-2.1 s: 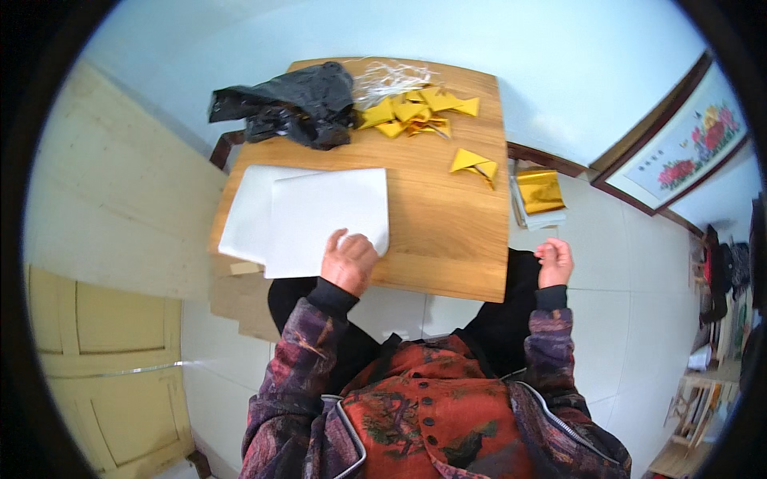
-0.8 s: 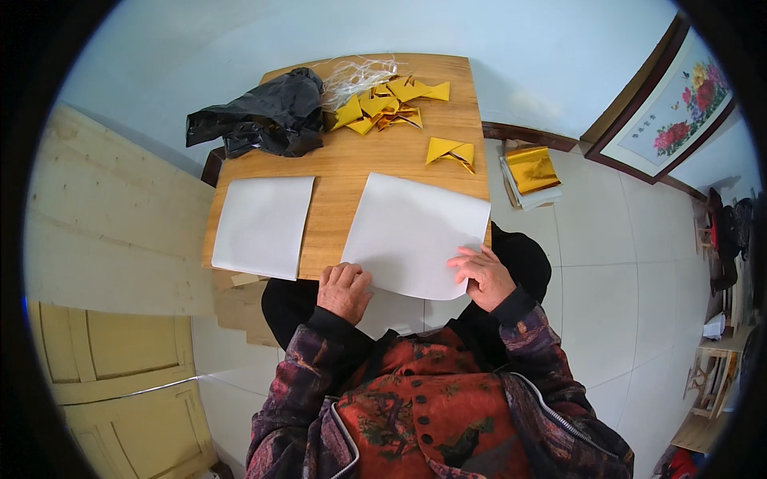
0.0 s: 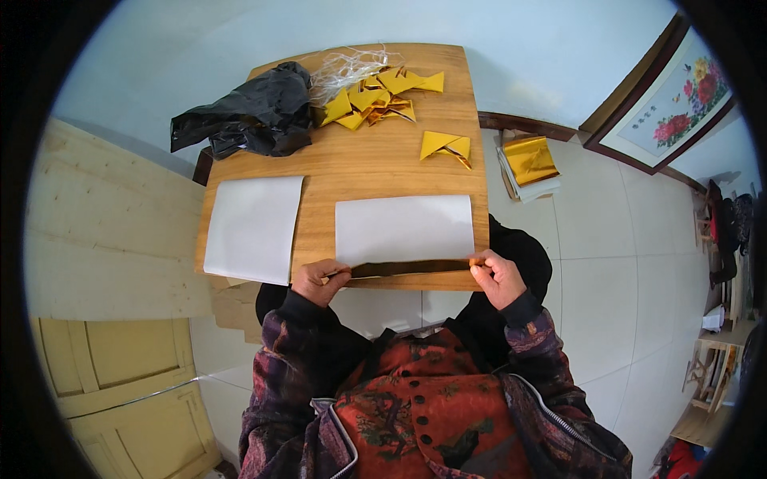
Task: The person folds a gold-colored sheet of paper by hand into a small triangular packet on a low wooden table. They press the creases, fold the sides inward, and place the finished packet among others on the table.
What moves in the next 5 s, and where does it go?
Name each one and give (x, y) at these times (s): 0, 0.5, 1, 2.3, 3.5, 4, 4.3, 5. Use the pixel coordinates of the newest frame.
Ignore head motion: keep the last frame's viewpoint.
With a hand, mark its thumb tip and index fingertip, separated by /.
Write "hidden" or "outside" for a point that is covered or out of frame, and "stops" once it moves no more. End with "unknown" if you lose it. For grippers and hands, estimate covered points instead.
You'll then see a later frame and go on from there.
left hand: (347, 278)/(348, 272) (345, 235)/(341, 235) (344, 229)/(335, 235) (338, 231)/(335, 239) stops
right hand: (473, 269)/(472, 263) (471, 233)/(477, 238) (473, 230)/(471, 224) (473, 231)/(468, 221) stops

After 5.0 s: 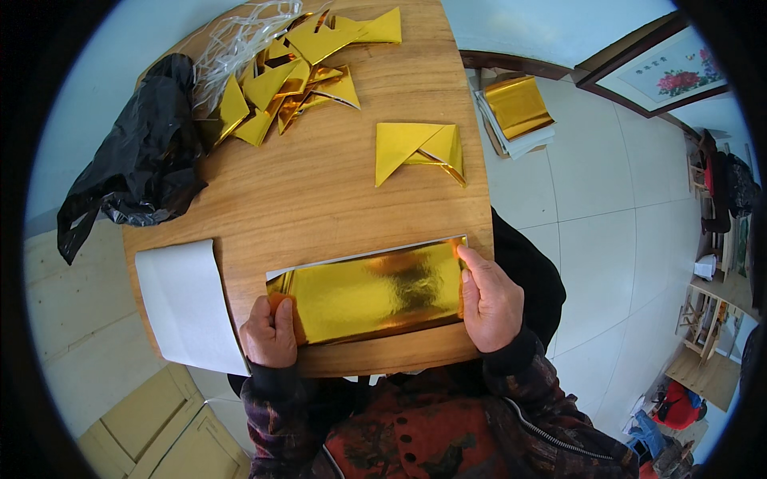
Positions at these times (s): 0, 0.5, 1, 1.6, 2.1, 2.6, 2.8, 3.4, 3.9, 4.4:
gold foil paper sheet with white back: (370, 292) (374, 291) (375, 291) (376, 290) (377, 290) (375, 286) (375, 282) (376, 280) (374, 278) (371, 273)
left hand: (284, 299)/(283, 304) (296, 296)/(292, 302) (294, 293)/(289, 305) (295, 290)/(287, 306) (296, 289)/(287, 305) (296, 281)/(288, 294) (295, 277)/(287, 291) (295, 275)/(286, 292) (292, 276)/(282, 287) (296, 268)/(284, 277)
right hand: (472, 274)/(465, 252) (476, 268)/(468, 243) (479, 267)/(472, 244) (479, 266)/(472, 243) (481, 267)/(473, 243) (475, 262)/(469, 240) (473, 261)/(467, 238) (473, 259)/(467, 236) (470, 261)/(464, 240) (441, 278)/(452, 240)

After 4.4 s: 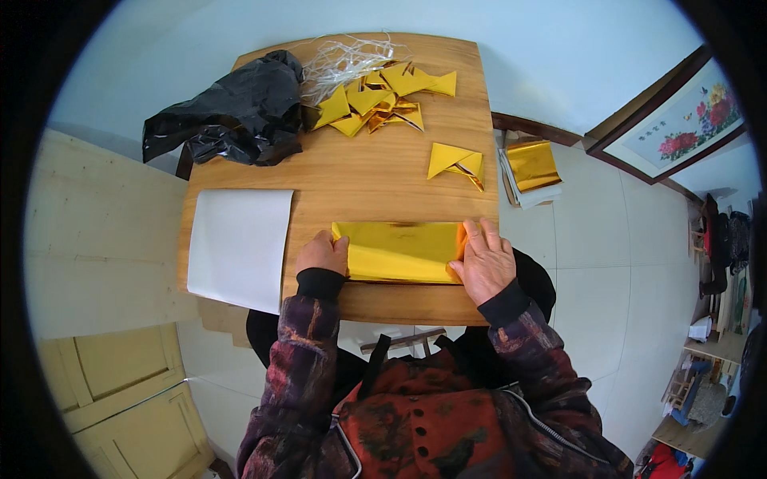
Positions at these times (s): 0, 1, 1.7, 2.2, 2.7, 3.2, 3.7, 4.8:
left hand: (345, 237)/(331, 245) (387, 259)/(381, 234) (401, 319)/(404, 281) (440, 325)/(429, 274) (422, 328)/(417, 274) (372, 315)/(367, 271) (405, 310)/(410, 275) (407, 320)/(409, 279)
right hand: (456, 265)/(468, 235) (443, 254)/(421, 231) (442, 259)/(421, 230) (441, 256)/(421, 229) (439, 259)/(419, 230) (366, 317)/(378, 272) (383, 327)/(412, 276) (433, 318)/(457, 275)

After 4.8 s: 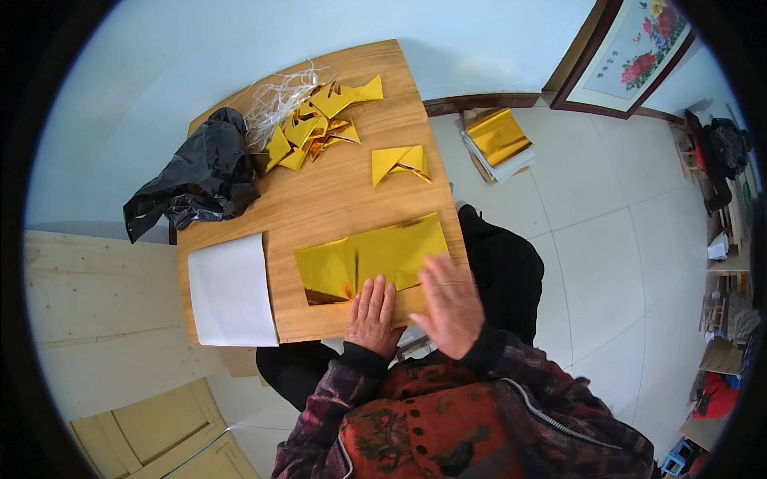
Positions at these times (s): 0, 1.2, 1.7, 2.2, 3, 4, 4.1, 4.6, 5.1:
gold foil paper sheet with white back: (372, 260) (382, 267) (385, 269) (381, 269) (379, 267) (377, 258) stops
left hand: (401, 323)/(389, 285) (394, 339)/(362, 296) (374, 346)/(342, 311) (397, 301)/(382, 261) (353, 296)/(326, 266) (352, 285)/(327, 256) stops
right hand: (417, 316)/(426, 270) (397, 291)/(390, 248) (400, 295)/(393, 251) (400, 298)/(394, 254) (384, 295)/(380, 250) (432, 273)/(434, 232) (387, 288)/(380, 251) (429, 261)/(439, 217) (397, 284)/(390, 245)

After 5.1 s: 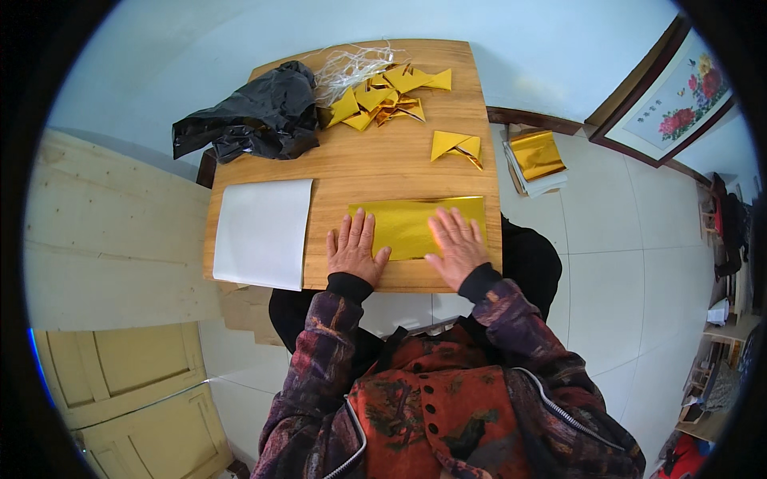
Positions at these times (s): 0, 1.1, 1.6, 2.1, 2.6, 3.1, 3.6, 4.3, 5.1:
gold foil paper sheet with white back: (416, 229) (408, 247) (410, 247) (402, 243) (412, 246) (412, 243) (411, 238) (398, 237) (406, 238)
right hand: (428, 258)/(430, 220) (480, 274)/(471, 251) (489, 266)/(480, 246) (440, 282)/(435, 250) (405, 322)/(402, 273) (462, 321)/(465, 276) (443, 313)/(448, 265) (424, 261)/(424, 221) (475, 269)/(471, 242)

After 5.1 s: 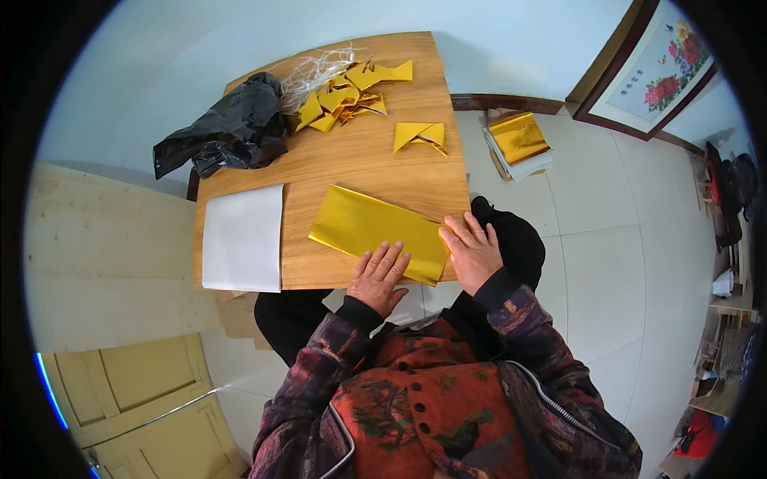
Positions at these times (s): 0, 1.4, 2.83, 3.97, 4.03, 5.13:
left hand: (402, 293)/(407, 254) (405, 283)/(409, 275) (390, 245)/(382, 250) stops
right hand: (452, 258)/(445, 231) (460, 241)/(456, 235) (457, 237)/(463, 235) unknown

